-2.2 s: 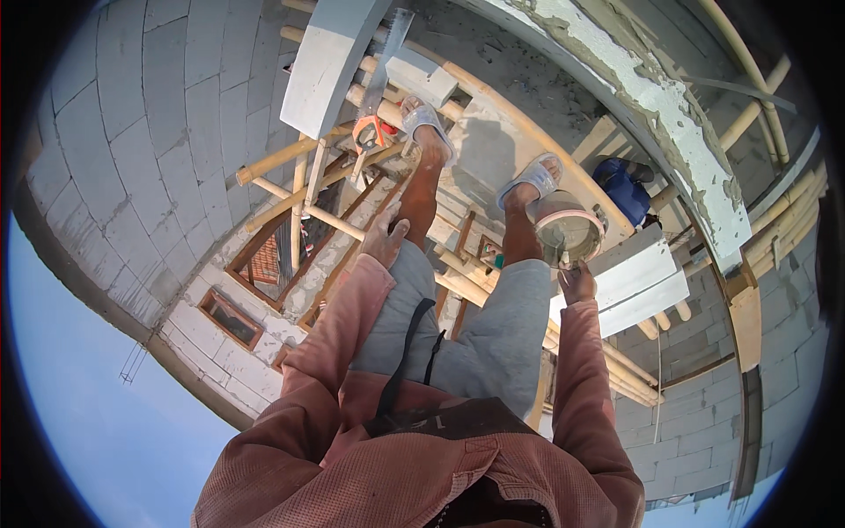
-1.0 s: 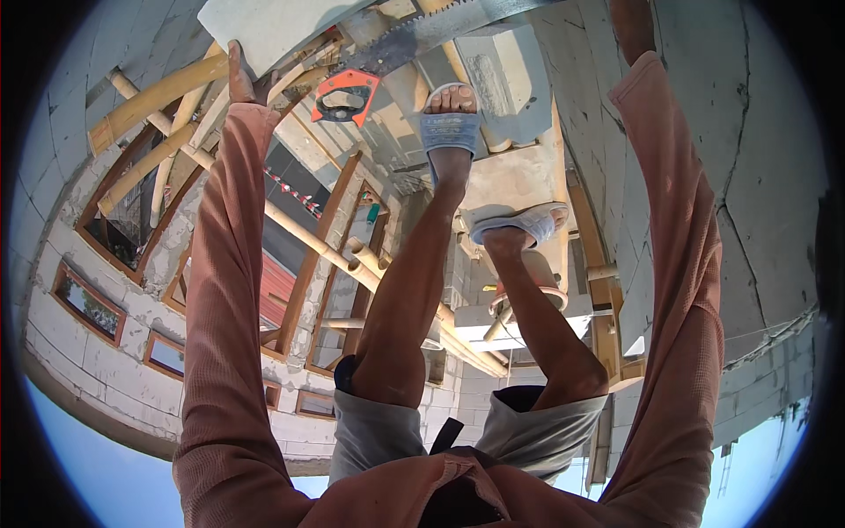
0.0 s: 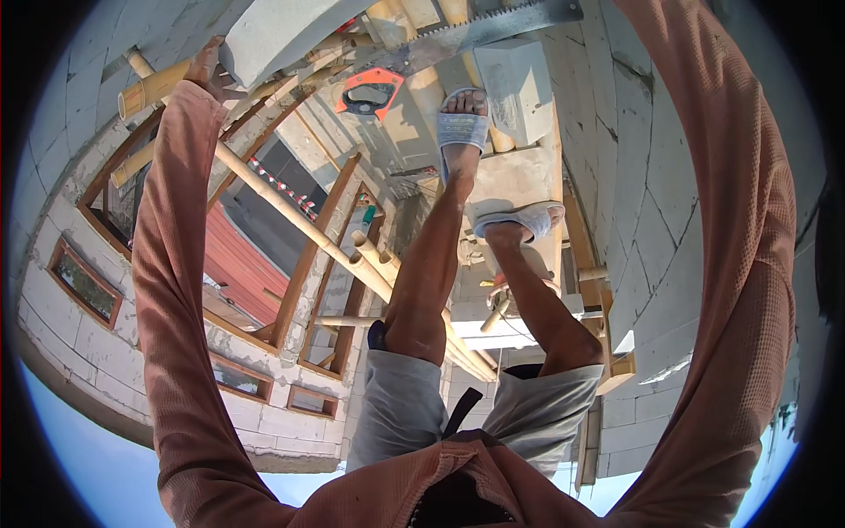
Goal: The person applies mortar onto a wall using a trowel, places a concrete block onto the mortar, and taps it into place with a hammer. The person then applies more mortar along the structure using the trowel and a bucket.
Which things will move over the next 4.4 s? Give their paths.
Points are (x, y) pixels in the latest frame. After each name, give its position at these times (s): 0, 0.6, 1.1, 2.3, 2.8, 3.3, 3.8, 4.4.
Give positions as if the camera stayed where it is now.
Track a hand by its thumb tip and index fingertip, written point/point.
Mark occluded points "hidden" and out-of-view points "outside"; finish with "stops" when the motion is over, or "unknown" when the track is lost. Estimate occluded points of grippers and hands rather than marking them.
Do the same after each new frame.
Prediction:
long white concrete block: (284, 29) (322, 17) (603, 461) (708, 391) (704, 386) (684, 403) (695, 323) (809, 270)
left hand: (223, 42)/(236, 49) (289, 34)/outside (212, 332)/(158, 282) (749, 411)/(763, 428) (768, 389)/(786, 407) (771, 376)/(790, 391) (772, 363)/(786, 379) unknown
right hand: outside outside (572, 283)/(598, 235) (656, 433)/(692, 431) (658, 421)/(694, 421) (655, 416)/(690, 415) (602, 433)/(598, 423) (466, 280)/(468, 276)

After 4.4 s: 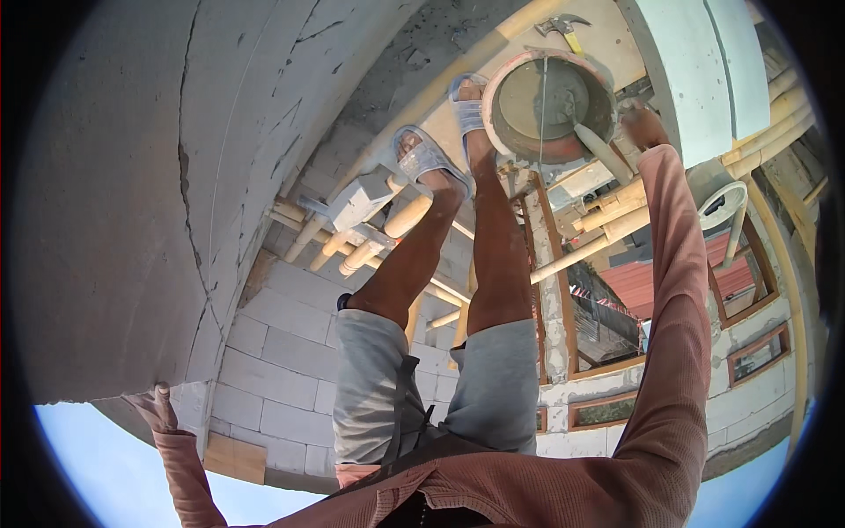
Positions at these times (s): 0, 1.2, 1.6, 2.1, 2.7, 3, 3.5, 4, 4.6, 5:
long white concrete block: (99, 224) (119, 170) (116, 165) (115, 174) (101, 199) (124, 292) (131, 294) (128, 266) (131, 274) (131, 283)
yellow-handled claw hammer: (568, 32) hidden hidden hidden hidden hidden (133, 330) (77, 231) hidden hidden
left hand: (157, 389)/(109, 369) (155, 328)/(69, 321) (148, 323)/(66, 315) (152, 328)/(68, 312) (160, 330)/(88, 313) (184, 374)/(209, 333) (177, 370)/(198, 313) (135, 343)/(186, 302) (140, 346)/(195, 296) (147, 352)/(196, 325)
right hand: (616, 115)/(617, 104) (778, 167)/(675, 173) unknown

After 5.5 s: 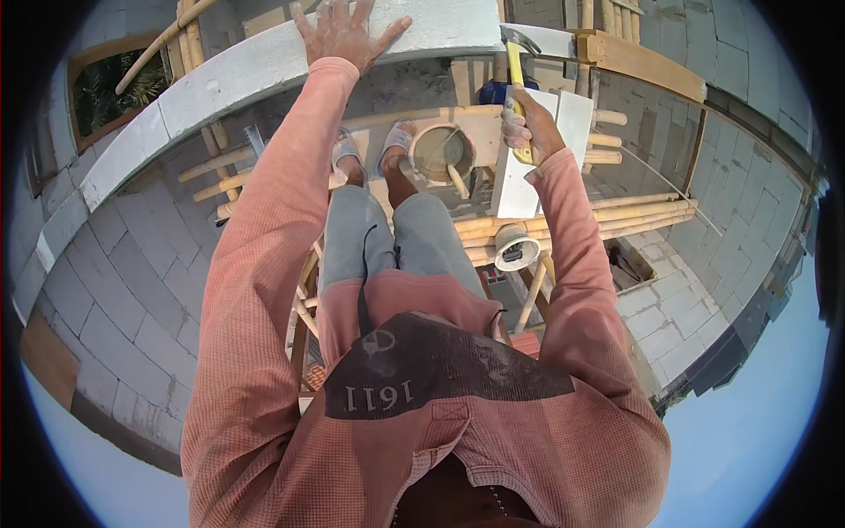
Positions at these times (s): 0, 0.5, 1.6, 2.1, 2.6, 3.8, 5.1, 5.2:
long white concrete block: (330, 42) (254, 80) (381, 43) stops
yellow-handled claw hammer: (516, 73) (560, 112) (490, 136) (486, 154) stops
masonry trowel: (454, 174) (454, 174) (454, 174) (454, 174) (456, 183) (453, 223) (389, 80) (408, 79)
left hand: (407, 25)/outside (390, 16)/outside (337, 18)/outside (323, 32)/outside (339, 46)/(359, 0) (341, 9)/outside (358, 24)/outside (356, 24)/outside
right hand: (537, 85)/(531, 102) (522, 106)/(537, 109) (484, 161)/(488, 160) (450, 176)/(459, 165) (447, 210)/(456, 200) (438, 251)/(432, 256) (373, 81)/(363, 85) (386, 83)/(376, 86)

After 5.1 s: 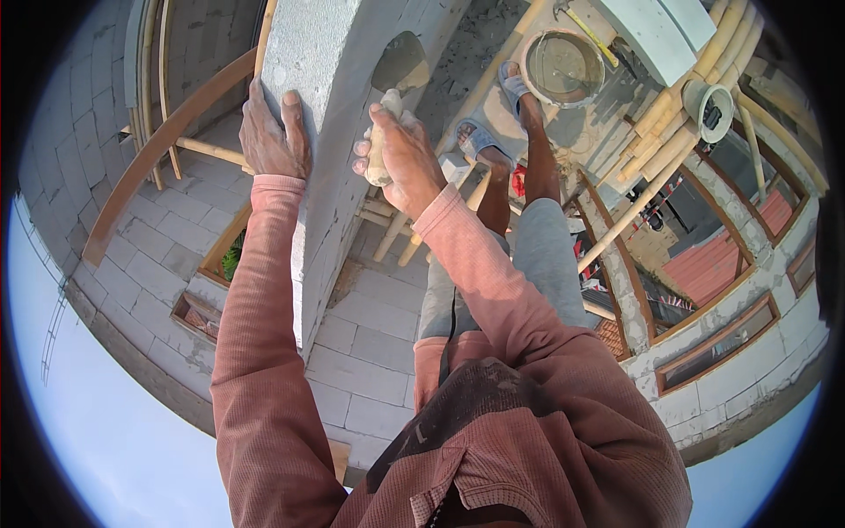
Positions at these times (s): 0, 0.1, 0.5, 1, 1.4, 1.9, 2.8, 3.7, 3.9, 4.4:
masonry trowel: (396, 82) (407, 62) (561, 50) (583, 87) (434, 153) (364, 184) (597, 67) (594, 81) stops
left hand: (294, 93)/(257, 78) (294, 95)/(259, 79) (286, 100)/(255, 82) (297, 90)/(268, 76) (336, 105)/(288, 107) (531, 294)/(510, 299) (570, 279)/(565, 268) (526, 288)/(537, 283) (528, 290)/(533, 280) (522, 276)/(508, 264)
right hand: (377, 105)/(381, 113) (388, 93)/(390, 102) (554, 121)/(551, 109) (595, 129)/(603, 119) (477, 155)/(470, 130) (384, 176)/(385, 148) (624, 77)/(632, 69) (576, 183)/(591, 151) (584, 232)/(583, 180) (569, 256)/(565, 203)

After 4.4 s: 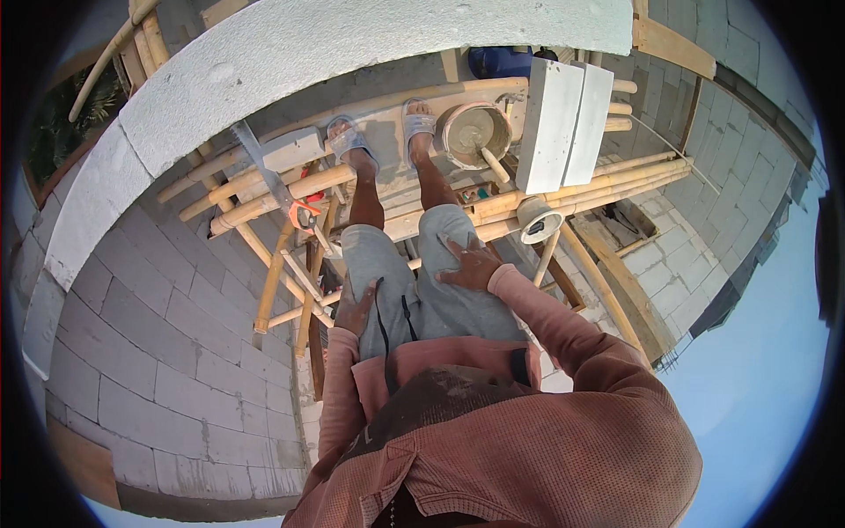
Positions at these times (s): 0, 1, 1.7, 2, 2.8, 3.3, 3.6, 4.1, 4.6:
yellow-handled claw hammer: (510, 106) (510, 106) (510, 106) (510, 106) (529, 118) (527, 115) (520, 119) (527, 122) (527, 122)
masonry trowel: (488, 157) (488, 157) (488, 157) (488, 157) (488, 157) (488, 157) (488, 157) (478, 156) (471, 158)
left hand: (375, 283)/(349, 265) (368, 294)/(373, 285) (394, 295)/(352, 277) (398, 268)/(348, 254) (378, 243)/(334, 238) (367, 257)/(330, 257) (369, 258)/(332, 258) (405, 220)/(376, 196) (455, 145)/(445, 134)
right hand: (438, 282)/(443, 236) (449, 231)/(461, 217) (521, 215)/(518, 213) (518, 162)/(521, 160) (522, 128)/(525, 132) (517, 127)/(520, 134) (502, 138)/(508, 139) (479, 161)/(484, 163) (466, 181)/(480, 174)

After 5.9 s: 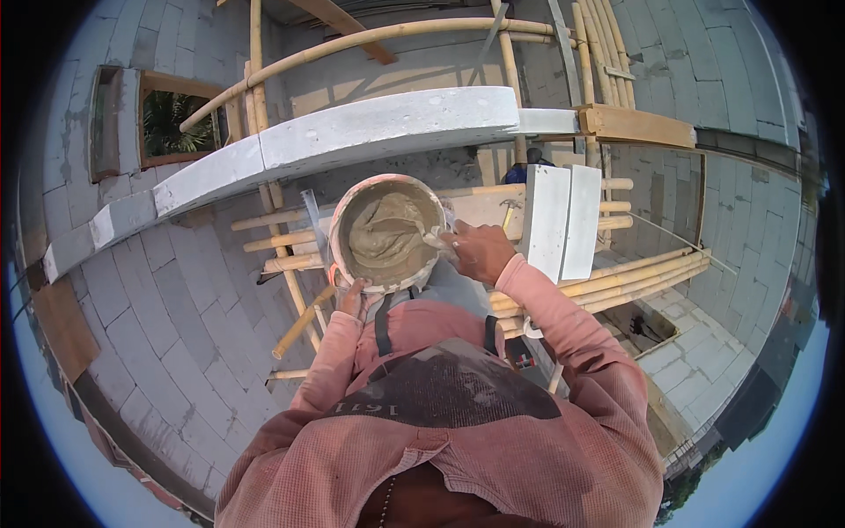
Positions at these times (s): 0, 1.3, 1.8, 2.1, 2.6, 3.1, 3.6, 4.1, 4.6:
masonry trowel: (425, 235) (399, 225) (407, 236) (409, 219) (393, 226) (412, 214) (431, 222) (431, 226) (404, 223)
pink mortar bucket: (387, 232) (380, 238) (382, 234) (387, 233) (380, 234) (399, 222) (400, 219) (397, 226) (385, 231)
left hand: (364, 283)/(360, 272) (397, 274)/(396, 265) (400, 273)/(395, 262) (401, 274)/(397, 267) (399, 271)/(395, 262) (409, 263)/(411, 255) (406, 264)/(405, 257) (408, 269)/(400, 257) (401, 266)/(401, 260)
right hand: (448, 255)/(441, 236) (438, 234)/(421, 212) (440, 237)/(423, 213) (433, 235)/(424, 208) (459, 242)/(452, 223) (466, 230)/(463, 209) (456, 233)/(454, 208) (456, 236)/(454, 210) (471, 217)/(471, 221)

